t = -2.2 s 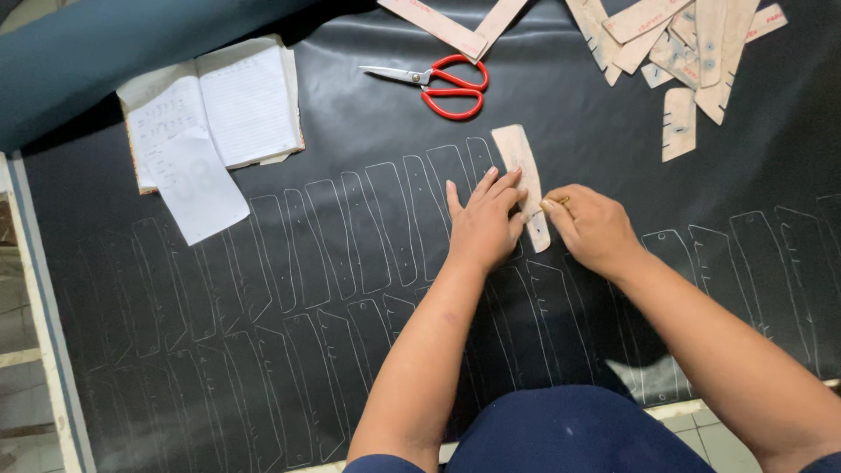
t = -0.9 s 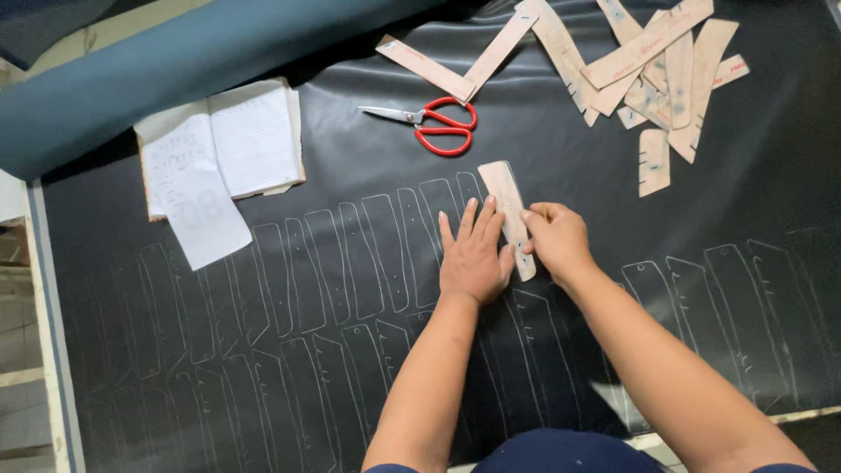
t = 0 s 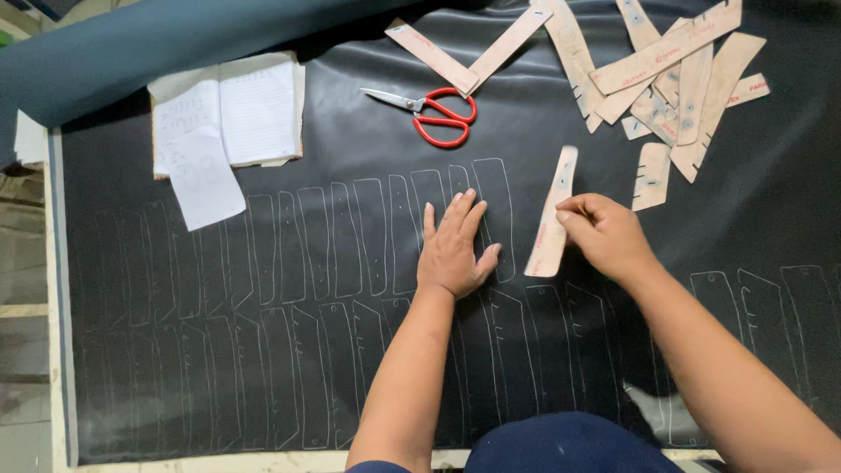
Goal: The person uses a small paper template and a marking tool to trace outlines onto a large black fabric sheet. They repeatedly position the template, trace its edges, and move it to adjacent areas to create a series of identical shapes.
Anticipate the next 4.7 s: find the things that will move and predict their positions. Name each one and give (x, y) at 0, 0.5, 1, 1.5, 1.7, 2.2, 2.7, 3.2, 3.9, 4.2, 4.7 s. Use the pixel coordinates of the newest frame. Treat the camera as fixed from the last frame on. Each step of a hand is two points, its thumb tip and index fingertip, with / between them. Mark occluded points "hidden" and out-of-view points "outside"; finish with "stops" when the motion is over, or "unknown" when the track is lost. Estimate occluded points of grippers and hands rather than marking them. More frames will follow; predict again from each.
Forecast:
tapered paper template: (553, 214) (536, 217) (533, 217) (534, 217) (533, 217) (535, 211) (534, 209) (533, 218) (534, 205) (539, 212) (537, 213)
thin gold marking pen: (557, 215) (567, 213) (566, 231) (567, 231) (565, 231) (565, 227) (525, 243) (522, 203) (526, 149) (562, 219) (569, 270)
left hand: (496, 249)/(481, 201) (505, 251)/(494, 207) (522, 267)/(519, 229) (524, 267)/(521, 228) (524, 267)/(520, 227) (535, 266)/(537, 253) (583, 295)/(584, 283) (575, 275)/(556, 256) (544, 263)/(543, 225) (540, 269)/(539, 236) (538, 267)/(533, 243)
right hand: (565, 216)/(561, 205) (552, 233)/(556, 207) (554, 259)/(550, 217) (557, 259)/(549, 217) (556, 258)/(548, 216) (555, 244)/(549, 211) (521, 253)/(525, 249) (518, 206)/(524, 203) (527, 150)/(531, 147) (558, 220)/(561, 215) (573, 275)/(572, 267)

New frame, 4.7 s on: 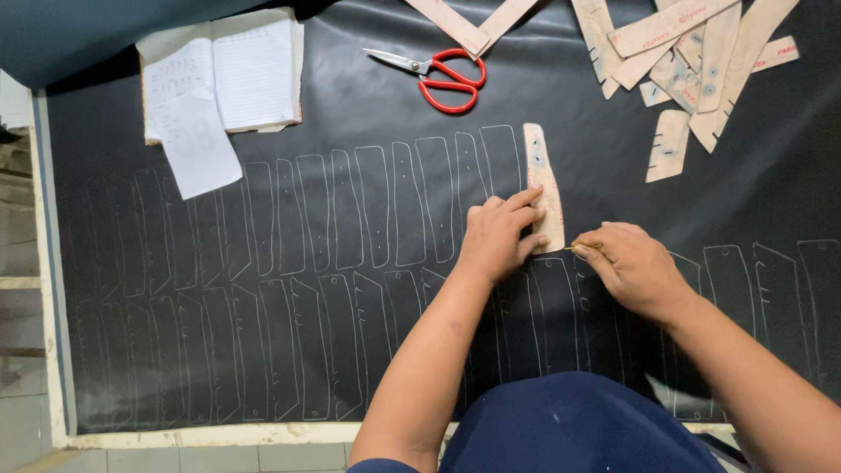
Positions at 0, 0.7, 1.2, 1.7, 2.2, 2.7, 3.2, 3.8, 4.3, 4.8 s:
tapered paper template: (544, 188) (544, 191) (544, 191) (544, 191) (564, 141) (574, 176) (570, 180) (570, 182) (571, 183) (566, 176)
thin gold marking pen: (576, 247) (574, 169) (564, 148) (560, 125) hidden hidden hidden hidden hidden (566, 190)
left hand: (543, 243)/(539, 219) (541, 240)/(539, 219) (542, 241)/(541, 218) (542, 243)/(540, 214) (535, 231)/(516, 188) (562, 235)/(548, 187) (567, 241)/(558, 189) (567, 241)/(559, 195) (567, 242)/(569, 210) (586, 244)/(564, 203)
right hand: (580, 251)/(579, 243) (573, 172)/(571, 167) (559, 153)/(558, 147) (559, 131)/(553, 125) (589, 95)/(597, 78) (589, 245)/(587, 223) (587, 231)/(588, 195) (586, 231)/(589, 194) (588, 226)/(588, 196) (568, 189)/(569, 187)

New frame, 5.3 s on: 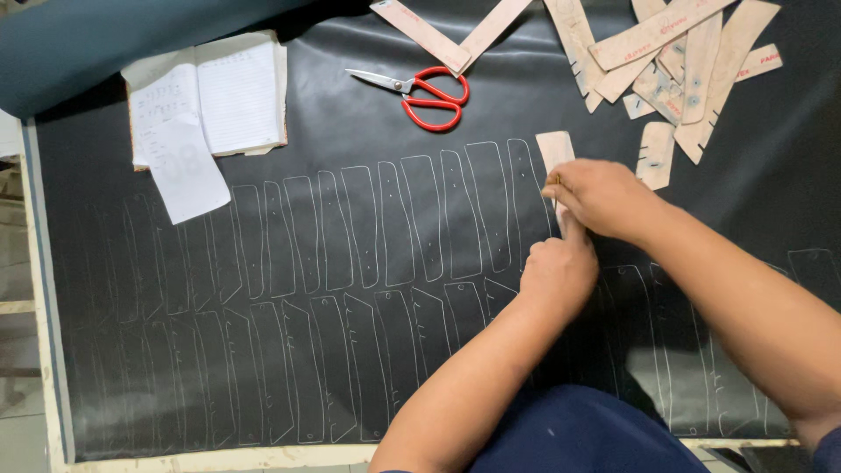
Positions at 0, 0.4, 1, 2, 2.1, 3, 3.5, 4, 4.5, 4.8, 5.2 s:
tapered paper template: (559, 177) (561, 182) (563, 190) (563, 192) (562, 193) (562, 193) (559, 195) (555, 199) stops
thin gold marking pen: (551, 183) (543, 118) (589, 160) (585, 267) (582, 253) (590, 227) (602, 237) hidden hidden hidden hidden
short notched paper template: (656, 155) (656, 155) (656, 155) (656, 155) (656, 155) (656, 155) (656, 155) (632, 162) (665, 68) (665, 68) (624, 11)
pile of paper pattern pieces: (682, 67) (682, 67) (682, 67) (682, 67) (682, 67) (682, 67) (682, 67) (682, 67) (682, 67) (689, 53) (653, 3)
left hand: (584, 246)/(569, 222) (576, 241)/(571, 229) (566, 239)/(568, 221) (561, 242)/(566, 212) (552, 228)/(566, 211) (562, 241)/(558, 208) (559, 241)/(555, 208) (555, 245)/(550, 212) (557, 246)/(544, 200) stops
right hand: (547, 188)/(553, 183) (538, 124)/(543, 121) (585, 161)/(589, 157) (580, 268)/(580, 263) (578, 258)/(578, 253) (589, 231)/(590, 226) (607, 232)/(604, 229) (615, 187)/(651, 165) (674, 116)/(724, 92) (663, 123)/(705, 119) (615, 76)/(623, 50)

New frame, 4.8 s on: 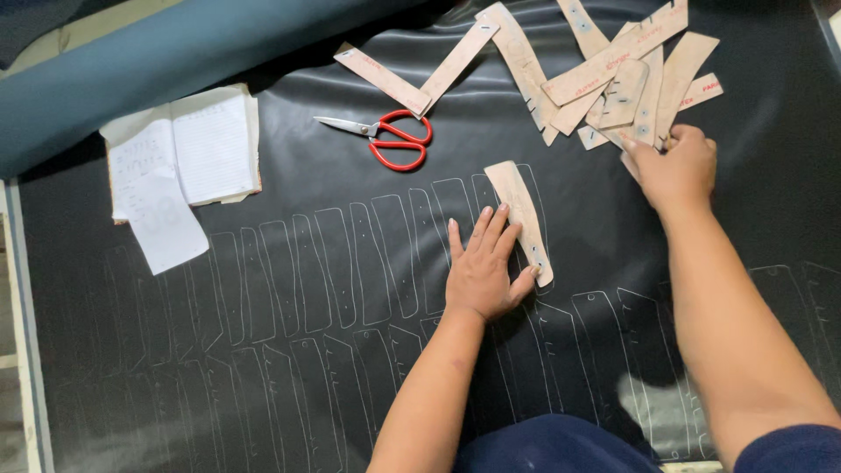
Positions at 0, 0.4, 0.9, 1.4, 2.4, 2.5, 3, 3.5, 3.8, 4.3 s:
tapered paper template: (523, 221) (523, 221) (532, 223) (542, 156) (562, 204) (558, 207) (551, 213) stops
short notched paper template: (624, 93) (575, 47) stops
pile of paper pattern pieces: (636, 84) (595, 43) (595, 50) stops
left hand: (534, 271)/(515, 223) (535, 273)/(516, 223) (536, 272)/(520, 223) (537, 263)/(512, 209) (531, 263)/(513, 213) (535, 264)/(522, 217) (543, 255)/(536, 219) (548, 260)/(537, 219) stops
right hand: (627, 144)/(667, 138) (576, 104)/(582, 80) (506, 193)/(525, 174) (553, 173)/(563, 162) (584, 257)/(584, 217) (583, 259)/(580, 219) (576, 248)/(569, 213) (578, 252)/(570, 215) stops

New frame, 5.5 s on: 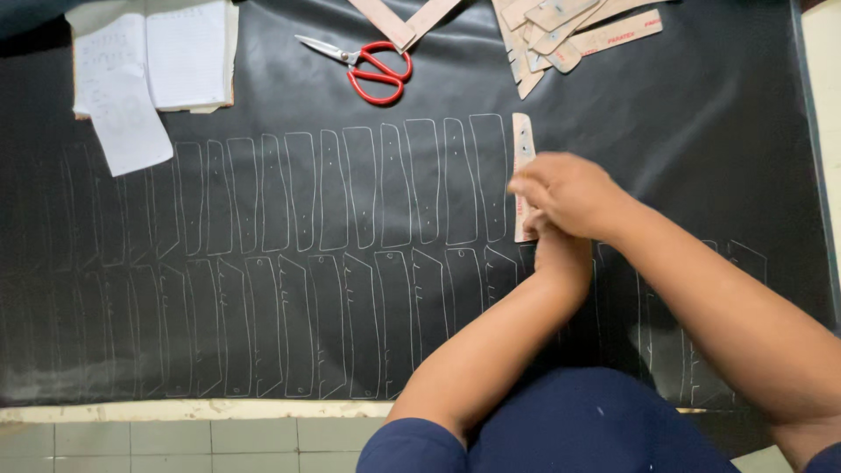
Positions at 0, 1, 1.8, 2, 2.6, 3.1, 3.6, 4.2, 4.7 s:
tapered paper template: (524, 175) (531, 178) (526, 167) (528, 173) (529, 179) (528, 180) (529, 182) (527, 183) (499, 177)
thin gold marking pen: hidden (513, 219) (521, 104) (528, 104) (559, 235) (532, 241) (549, 147) (538, 135) hidden
left hand: (570, 240)/(560, 216) (581, 255)/(576, 233) (533, 218)/(530, 182) (528, 214)/(529, 181) (525, 228)/(527, 180) (523, 225)/(524, 184) (522, 230)/(524, 189) (529, 227)/(523, 186) (500, 211)/(482, 199)
right hand: (522, 189)/(522, 186) (512, 224)/(516, 222) (515, 110)/(521, 110) (522, 113)/(528, 111) (559, 238)/(558, 233) (534, 245)/(531, 241) (546, 147)/(544, 144) (538, 134)/(538, 132) (608, 192)/(591, 193)

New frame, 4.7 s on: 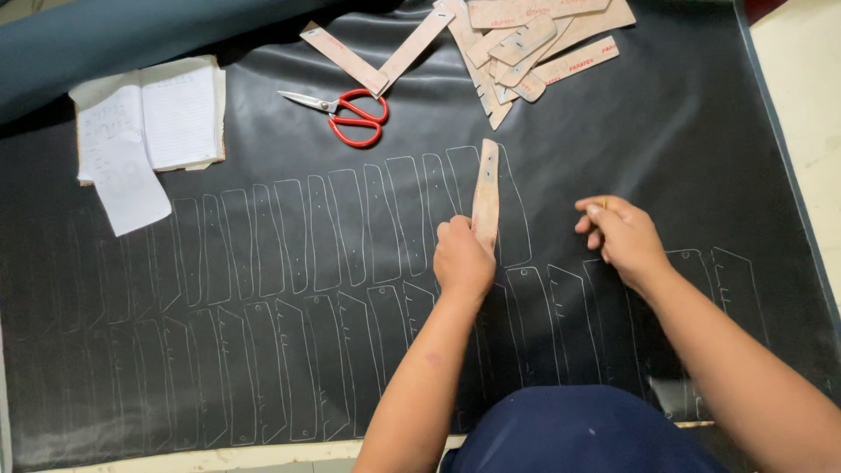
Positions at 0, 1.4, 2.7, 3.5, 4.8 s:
tapered paper template: (486, 201) (539, 194) stops
thin gold marking pen: hidden (575, 218) (565, 205) (528, 167) (566, 223)
left hand: (490, 233)/(472, 224) (535, 242)/(524, 196) (542, 239)/(539, 221) (563, 237)/(550, 219) (540, 243)/(538, 219)
right hand: (593, 206)/(578, 208) (557, 231)/(553, 201) (557, 212)/(553, 197) (521, 171)/(528, 169) (567, 224)/(566, 218)

